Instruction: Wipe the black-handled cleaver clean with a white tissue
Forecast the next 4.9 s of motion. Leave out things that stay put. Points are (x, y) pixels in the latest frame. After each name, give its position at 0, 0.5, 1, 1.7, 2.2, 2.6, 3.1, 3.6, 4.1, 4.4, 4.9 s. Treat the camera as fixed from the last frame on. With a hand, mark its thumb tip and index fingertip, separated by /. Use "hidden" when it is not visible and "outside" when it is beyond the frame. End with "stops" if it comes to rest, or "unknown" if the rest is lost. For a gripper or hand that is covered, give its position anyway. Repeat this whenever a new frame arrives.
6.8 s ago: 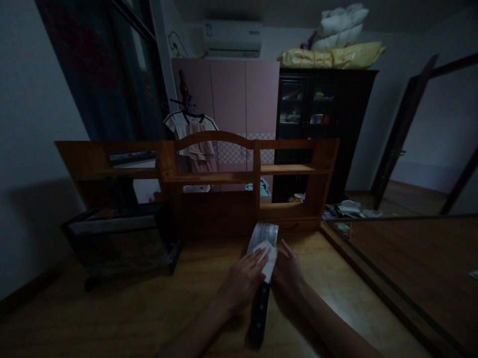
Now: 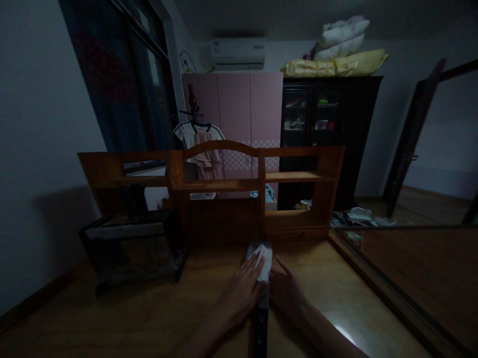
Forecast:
black-handled cleaver: (261, 292) (258, 289) (259, 291) (260, 292) (257, 295) (255, 297) (255, 300) (250, 305) stops
white tissue: (263, 262) (273, 283) (272, 288) (265, 276) (254, 259) (265, 265) (255, 259) (267, 265) (248, 254) (261, 259) (257, 257)
left hand: (266, 284)/(266, 257) (270, 302)/(279, 283) (267, 293)/(280, 284) (263, 285)/(274, 270) (256, 277)/(258, 258) (262, 284)/(267, 261) (254, 277)/(259, 257) (262, 282)/(270, 262) (249, 268)/(251, 250) (258, 276)/(263, 255) (257, 272)/(261, 253)
right hand: (274, 258)/(263, 264) (273, 259)/(267, 268) (274, 259)/(270, 270) (274, 258)/(265, 263) (272, 260)/(259, 266) (271, 260)/(257, 265) (271, 259)/(258, 270) (270, 261)/(254, 269) (269, 261)/(252, 274) stops

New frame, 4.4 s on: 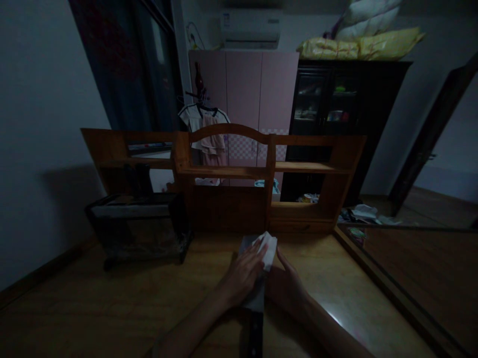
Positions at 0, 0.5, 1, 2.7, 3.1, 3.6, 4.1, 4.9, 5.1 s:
black-handled cleaver: (255, 292) (256, 294) (259, 291) (261, 279) (262, 280) (261, 281) (260, 285) (266, 276) (266, 276)
white tissue: (267, 248) (263, 246) (253, 241) (272, 254) (265, 248) (258, 243) (264, 246) (277, 265) (272, 260)
left hand: (263, 264)/(269, 244) (262, 261)/(267, 242) (254, 253)/(256, 237) (274, 273)/(279, 250) (267, 266)/(269, 245) (260, 259)/(261, 240) (266, 265)/(267, 244) (276, 283)/(286, 264) (271, 277)/(278, 259)
right hand: (275, 249)/(259, 263) (274, 250)/(259, 264) (278, 247)/(258, 261) (286, 246)/(268, 247) (284, 246)/(266, 245) (283, 245)/(264, 247) (282, 247)/(261, 249) (288, 244)/(274, 249) (290, 245)/(274, 247)

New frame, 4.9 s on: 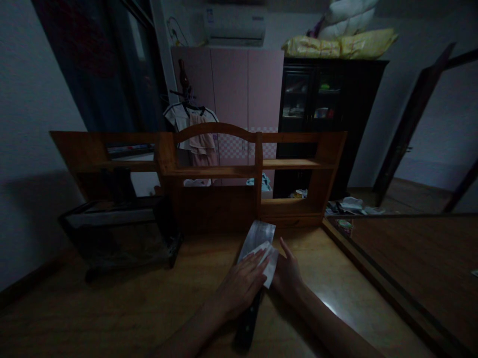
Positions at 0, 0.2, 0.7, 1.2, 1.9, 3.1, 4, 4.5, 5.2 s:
black-handled cleaver: (255, 272) (256, 273) (258, 266) stops
left hand: (265, 279)/(274, 259) (260, 273)/(267, 255) (264, 281)/(275, 265) (255, 272)/(269, 268) (261, 277)/(276, 271) (260, 278)/(273, 268) (261, 282)/(275, 277) (250, 269)/(262, 275) (256, 276)/(271, 263)
right hand: (277, 240)/(263, 246) (278, 241)/(264, 243) (282, 239)/(271, 240) unknown

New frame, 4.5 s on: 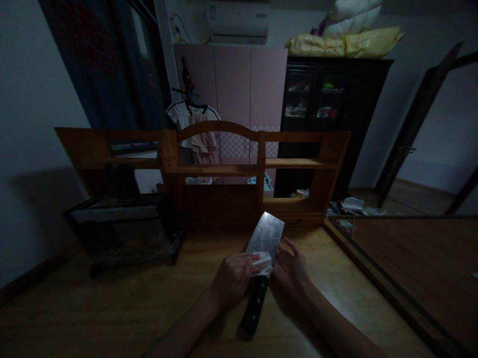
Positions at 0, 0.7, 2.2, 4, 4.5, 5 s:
black-handled cleaver: (263, 264) (262, 264) (255, 274) (248, 288) hidden hidden
white tissue: (264, 264) (265, 258) (250, 241) (248, 240) (242, 239) (247, 237)
left hand: (252, 267)/(264, 273) (258, 273)/(273, 261) (252, 257)/(253, 238) (249, 255)/(251, 236) (243, 254)/(243, 235) (249, 255)/(250, 234)
right hand: (283, 240)/(275, 239) (283, 240)/(273, 238) (275, 241)/(261, 242) (264, 246)/(252, 265) unknown

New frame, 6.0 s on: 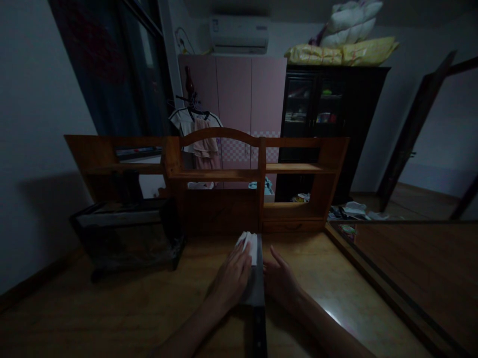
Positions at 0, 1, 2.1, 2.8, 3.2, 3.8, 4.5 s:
black-handled cleaver: (255, 288) (259, 280) (260, 281) (262, 274) (264, 271) stops
white tissue: (250, 246) (255, 245) (267, 258) (274, 265) (260, 252) (274, 268) (274, 275)
left hand: (250, 261)/(254, 242) (252, 262)/(258, 242) (263, 273)/(274, 254) (268, 283)/(281, 264) (258, 269)/(266, 249) (271, 285)/(280, 263) (268, 287)/(284, 282)
right hand: (269, 247)/(253, 260) (278, 244)/(259, 246) (277, 245)/(261, 247) (282, 243)/(270, 247) (287, 243)/(274, 243) (285, 244)/(277, 247) (285, 244)/(277, 247)

